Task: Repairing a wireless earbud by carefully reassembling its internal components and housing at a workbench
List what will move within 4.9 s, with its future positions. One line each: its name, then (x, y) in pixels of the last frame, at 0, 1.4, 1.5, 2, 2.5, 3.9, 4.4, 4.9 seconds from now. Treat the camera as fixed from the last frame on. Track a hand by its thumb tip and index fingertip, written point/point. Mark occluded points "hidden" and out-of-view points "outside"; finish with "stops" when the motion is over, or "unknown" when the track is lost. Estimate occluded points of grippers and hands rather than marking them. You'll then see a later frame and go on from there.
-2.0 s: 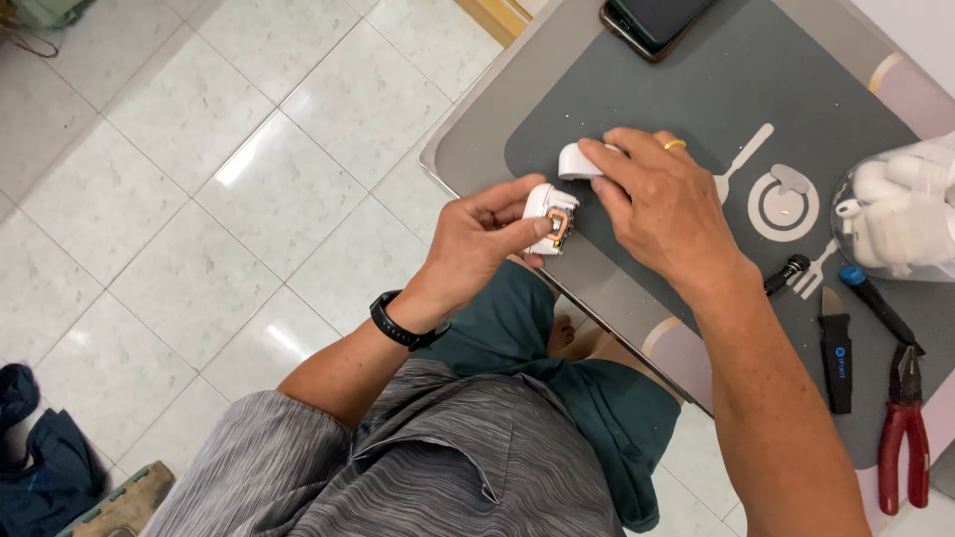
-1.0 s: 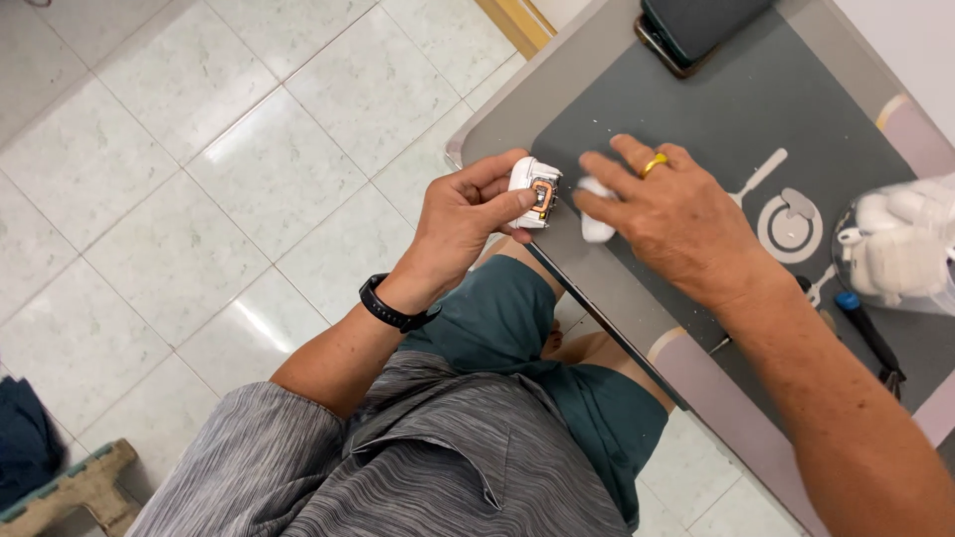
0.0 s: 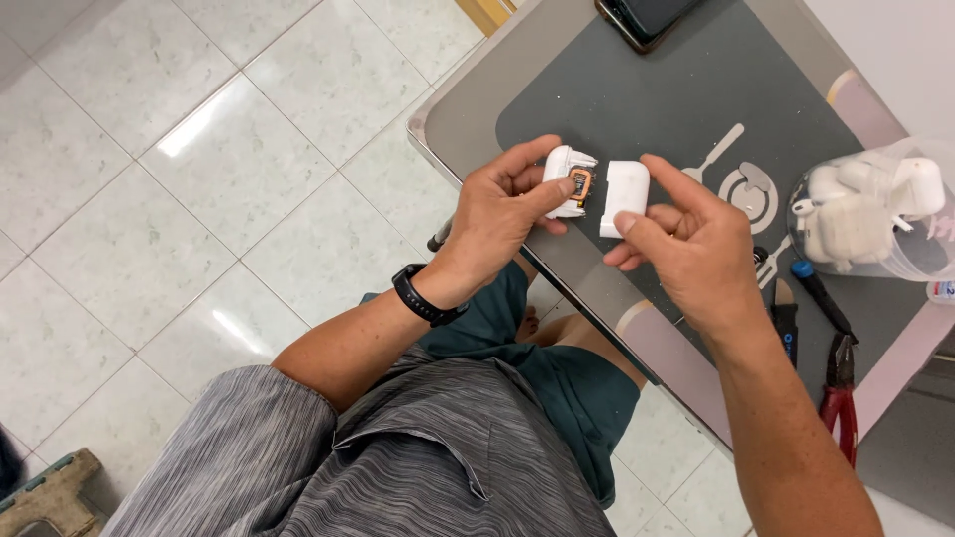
white earbud case inner assembly with lid: (570, 182) (586, 190) (587, 189) (612, 215) (671, 269) (776, 331) (770, 336) (782, 310)
white earbud case outer shell: (624, 198) (611, 207) (611, 204) (625, 232) (663, 286) (767, 343) (762, 345) (774, 320)
left hand: (569, 182)/(563, 143) (594, 203)/(584, 157) (592, 201)/(584, 158) (616, 266)/(631, 173) (642, 293)/(733, 257) (753, 356)/(833, 321) (762, 350)/(831, 331) (757, 323)/(817, 287)
right hand: (618, 220)/(643, 158) (603, 232)/(637, 167) (605, 231)/(639, 168) (622, 242)/(636, 200) (672, 290)/(663, 269) (786, 350)/(760, 330) (770, 347)/(804, 348) (783, 327)/(847, 308)

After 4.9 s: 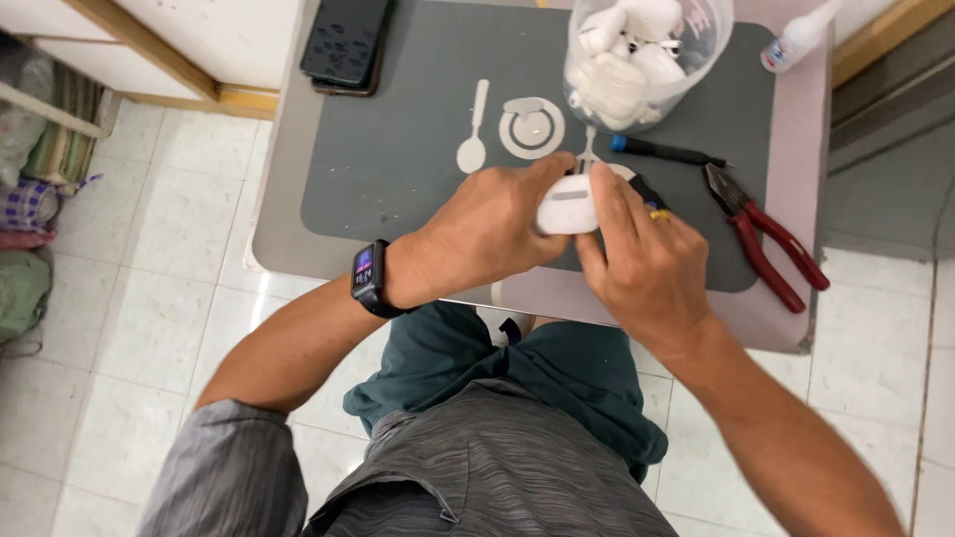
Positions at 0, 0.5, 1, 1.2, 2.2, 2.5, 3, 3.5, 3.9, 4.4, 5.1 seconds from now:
white earbud case inner assembly with lid: (567, 201) (571, 214) (575, 216) (578, 207) (570, 221) (573, 222) (567, 224) (560, 237) (554, 231) stops
white earbud case outer shell: (567, 213) (582, 224) (591, 231) (590, 215) (586, 223) (581, 233) (575, 233) (571, 248) (564, 243) (560, 241) (556, 239)
left hand: (561, 225)/(577, 164) (564, 229)/(574, 208) (566, 206)/(584, 163) (560, 215)/(569, 159) (565, 248)/(553, 172) (550, 249)/(557, 201) (555, 243)/(552, 194) (523, 239)/(528, 204) (523, 226)/(533, 205) (534, 244)/(535, 210) (532, 256)/(532, 208)
right hand: (588, 211)/(597, 166) (555, 247)/(525, 265) (585, 238)/(569, 233) (597, 234)/(591, 188) (610, 222)/(605, 178) (588, 235)/(602, 195) (578, 237)/(592, 194) (576, 258)/(588, 215) (564, 260)/(582, 211) (560, 257)/(578, 212) (561, 252)/(578, 215)

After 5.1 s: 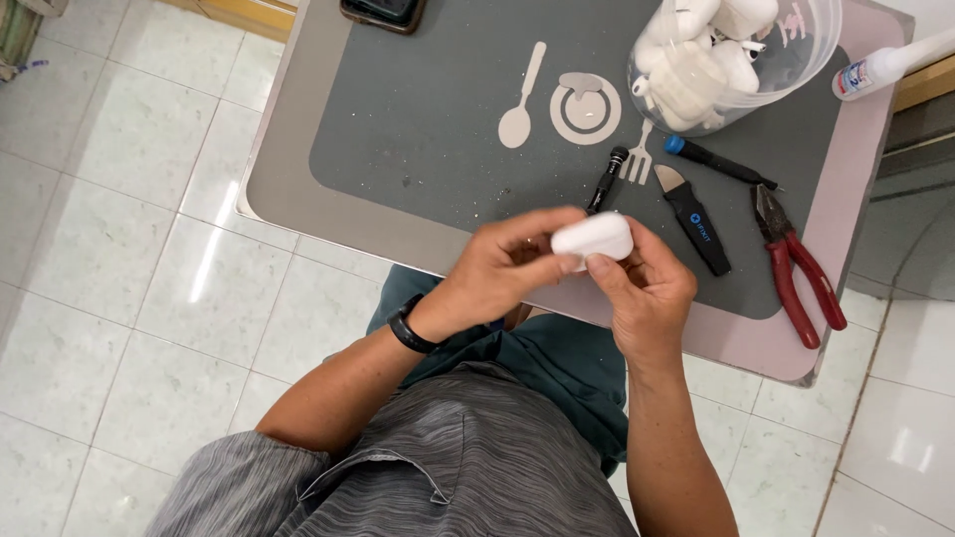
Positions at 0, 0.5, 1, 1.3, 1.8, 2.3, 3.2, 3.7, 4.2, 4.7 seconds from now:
white earbud case inner assembly with lid: (591, 236) (584, 241) (588, 248) (584, 242) (595, 246) (621, 244) (516, 179) (532, 184) (570, 267) hidden
white earbud case outer shell: (595, 246) (588, 260) (588, 264) (586, 261) (595, 260) (565, 235) (511, 188) (528, 192) (573, 287) hidden
left hand: (571, 262)/(580, 210) (547, 227)/(566, 198) (557, 236)/(574, 202) (558, 247)/(569, 215) (576, 242)/(586, 209) (610, 256)/(602, 223) (506, 191)/(500, 155) (515, 206)/(516, 169) (538, 270)/(546, 241) (741, 69)/(784, 39)
right hand: (594, 259)/(618, 222) (587, 275)/(613, 235) (576, 279)/(611, 216) (571, 280)/(611, 209) (584, 269)/(618, 211) (594, 247)/(626, 195) (644, 309)/(678, 261) (746, 413)/(720, 361) (564, 302)/(571, 268) (629, 279)/(627, 262)

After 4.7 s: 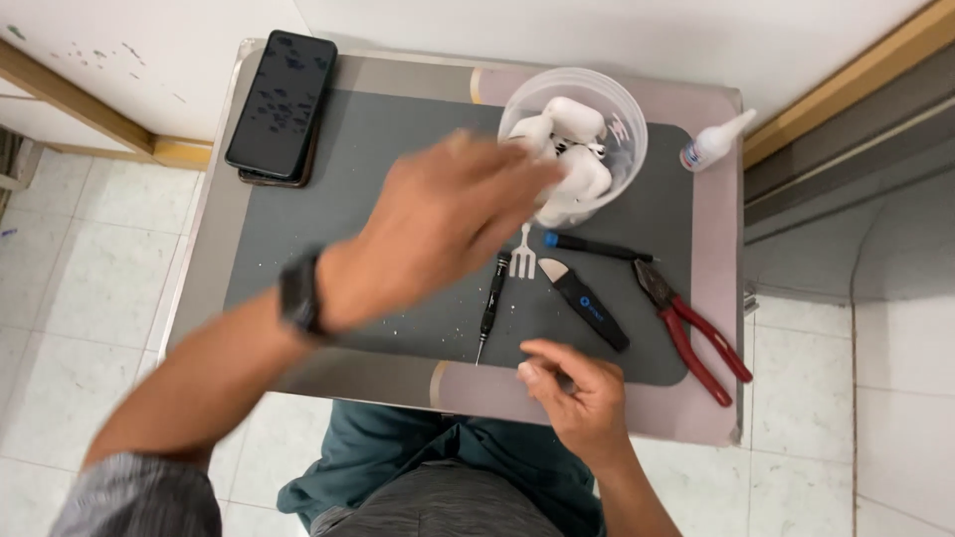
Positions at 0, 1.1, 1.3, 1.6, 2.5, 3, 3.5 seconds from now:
white wireless earbud: hidden hidden hidden hidden (488, 342) (485, 346) (444, 333)
left hand: (530, 198)/(556, 171) (611, 131)/(597, 145) (599, 114)/(578, 133) (606, 103)/(598, 128) (464, 350)/(474, 335) (467, 353)/(476, 339) (434, 344)/(434, 338)
right hand: (526, 368)/(523, 351) (522, 358)/(515, 347) (523, 357)/(516, 346) (523, 355)/(515, 347) (490, 348)/(498, 318) (485, 354)/(485, 328) (519, 320)/(526, 298)

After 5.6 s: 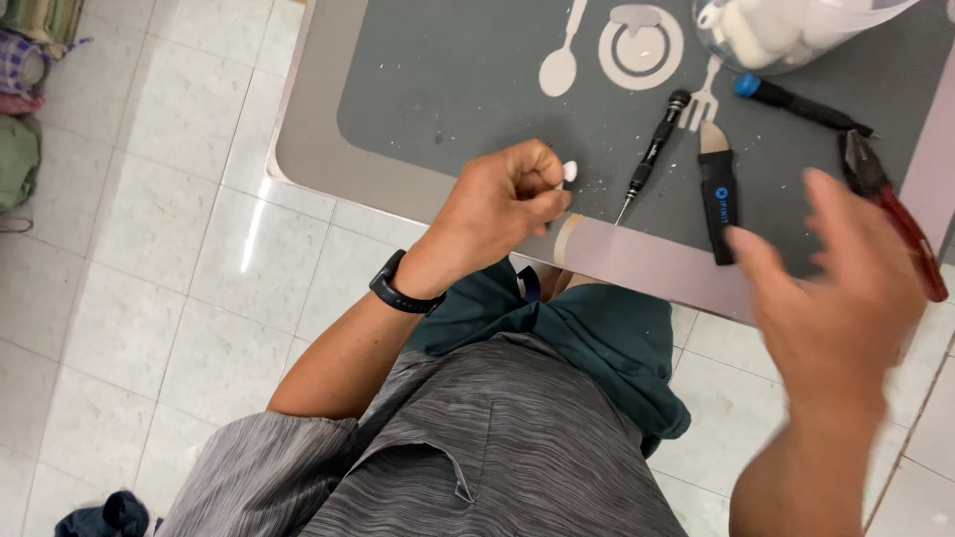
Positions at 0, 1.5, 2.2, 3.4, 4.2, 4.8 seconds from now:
white wireless earbud: (569, 172) hidden (593, 186) (594, 161) (598, 159) (596, 151)
black-handled pry knife: (718, 192) (662, 231) (639, 151) (622, 214) (628, 203) (625, 195)
left hand: (563, 196)/(548, 200) (565, 185)/(576, 176) (610, 203)/(619, 171) (601, 166)/(604, 171) (588, 167)/(601, 154) (597, 160)/(604, 151)
right hand: (750, 237)/(812, 186) (650, 258)/(679, 228) (611, 183)/(602, 185) (629, 220)/(631, 198) (629, 210)/(634, 191) (624, 205)/(632, 187)

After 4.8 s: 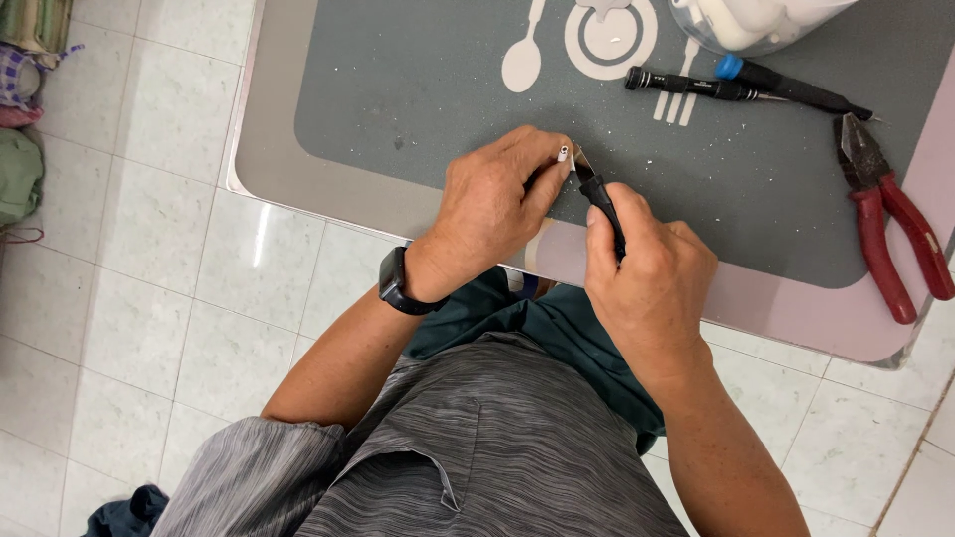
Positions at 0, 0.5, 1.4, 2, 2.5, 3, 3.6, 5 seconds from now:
black-handled pry knife: (598, 198) (605, 190) (602, 149) (625, 164) (593, 204) (596, 200) (600, 191) (585, 182)
right hand: (596, 210)/(605, 191) (602, 204)/(608, 188) (588, 182)/(585, 165) (626, 185)/(615, 160) (594, 213)/(595, 197) (600, 213)/(594, 181) (599, 211)/(598, 160) (595, 210)/(594, 157)

